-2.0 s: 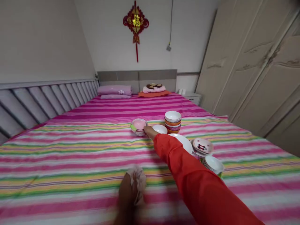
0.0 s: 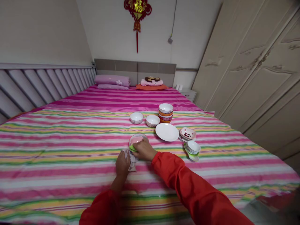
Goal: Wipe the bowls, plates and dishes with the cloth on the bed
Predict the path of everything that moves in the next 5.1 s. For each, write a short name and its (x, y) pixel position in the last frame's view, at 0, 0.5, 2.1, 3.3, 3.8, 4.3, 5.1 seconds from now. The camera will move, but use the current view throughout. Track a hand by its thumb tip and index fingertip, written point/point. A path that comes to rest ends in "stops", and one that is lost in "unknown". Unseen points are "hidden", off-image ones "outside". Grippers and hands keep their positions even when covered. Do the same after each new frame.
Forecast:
pale pink cloth: (131, 160) (132, 159) (131, 159) (131, 158) (118, 173) (147, 179) (151, 173)
pink dish with green handle: (136, 141) (135, 143) (160, 157) (170, 169) stops
white bowl with red pattern: (138, 142) (138, 142) (138, 142) hidden (149, 173) (160, 171) (161, 168)
left hand: (127, 151)/(128, 156) (128, 152)/(128, 156) (128, 151)/(128, 156) (124, 150)/(127, 155) (113, 167)/(120, 164) (162, 196)/(163, 193) (155, 183)/(161, 183)
right hand: (133, 153)/(135, 149) (136, 144)/(137, 146) (151, 175)/(150, 160) unknown

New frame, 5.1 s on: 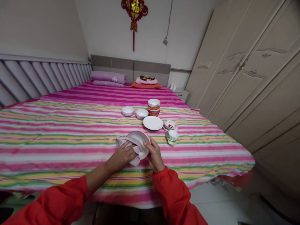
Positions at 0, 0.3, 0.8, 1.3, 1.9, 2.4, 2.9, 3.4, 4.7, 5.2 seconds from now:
pale pink cloth: (132, 149) (133, 149) (132, 148) (134, 149) (133, 150) (136, 149) (134, 153) (125, 147) (121, 145) (127, 137)
left hand: (135, 156)/(139, 157) (142, 155)/(145, 154) (138, 155)/(142, 153) (136, 157)/(140, 156) (137, 158)/(141, 157) (146, 166)/(142, 153) (142, 169)/(142, 156) (122, 139)/(124, 147) (134, 145)/(129, 139) (134, 142)/(131, 138)

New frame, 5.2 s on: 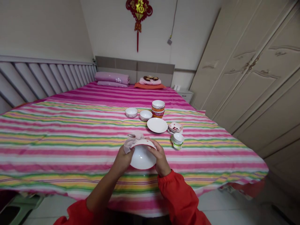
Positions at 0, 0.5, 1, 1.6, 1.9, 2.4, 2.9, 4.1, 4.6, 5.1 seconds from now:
pale pink cloth: (131, 141) (123, 148) (127, 144) (132, 141) (126, 145) (129, 145) (124, 154) (140, 157) (140, 148) (133, 161)
white bowl with red pattern: (143, 154) (142, 151) (144, 154) (144, 153) (143, 154) (143, 153) (141, 152) (160, 153) (156, 154) (147, 150)
left hand: (138, 147)/(136, 142) (139, 151)/(134, 145) (137, 147)/(133, 140) (138, 146)/(137, 140) (137, 149)/(131, 142) (137, 149)/(134, 143) (136, 154)/(131, 148) (142, 161)/(144, 152) (144, 152)/(148, 149) (147, 159)/(145, 155)
right hand: (148, 146)/(147, 139) (151, 144)/(149, 138) (151, 144)/(151, 138) (147, 147)/(148, 137) (150, 144)/(151, 138) (150, 148)/(149, 141) (150, 144)/(148, 143) (152, 153)/(147, 156) (148, 156)/(147, 157) (151, 146)/(147, 148)

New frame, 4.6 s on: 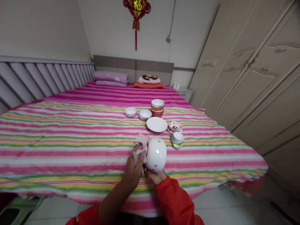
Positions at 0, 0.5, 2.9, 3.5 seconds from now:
pale pink cloth: (140, 148) (133, 162) (119, 145) (119, 145)
white bowl with red pattern: (156, 154) (147, 150) hidden (145, 112)
left hand: (144, 153)/(147, 150) (147, 160)/(144, 155) (120, 143)/(119, 145) (119, 143)/(119, 144)
right hand: (148, 156)/(147, 157) (150, 146)/(147, 148) unknown

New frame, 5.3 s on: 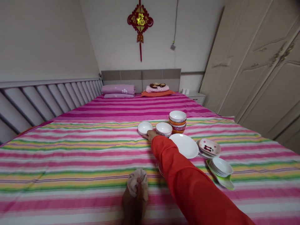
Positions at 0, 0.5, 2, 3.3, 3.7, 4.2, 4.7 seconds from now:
pale pink cloth: (137, 181) (138, 181) outside (174, 224) (171, 221) outside outside
white bowl with red pattern: hidden hidden (179, 217) (174, 217) outside outside outside
left hand: (139, 180)/(137, 179) (138, 179)/(136, 176) outside outside/(184, 223) outside outside outside

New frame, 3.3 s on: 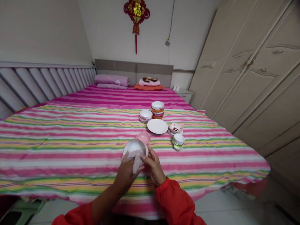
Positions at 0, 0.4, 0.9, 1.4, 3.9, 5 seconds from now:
pale pink cloth: (137, 160) (136, 161) (141, 162) (140, 167) (125, 160) (124, 159)
white bowl with red pattern: (135, 153) (139, 157) (136, 159) (136, 160) (141, 157) (142, 158)
left hand: (140, 165)/(143, 160) (137, 170)/(141, 167) (149, 177)/(150, 164) (146, 186)/(148, 170) (140, 157)/(129, 149) (141, 156)/(135, 148)
right hand: (142, 156)/(144, 144) (147, 158)/(147, 146) (143, 159)/(143, 147) (144, 158)/(142, 148) (150, 148)/(149, 143) (149, 151)/(149, 142)

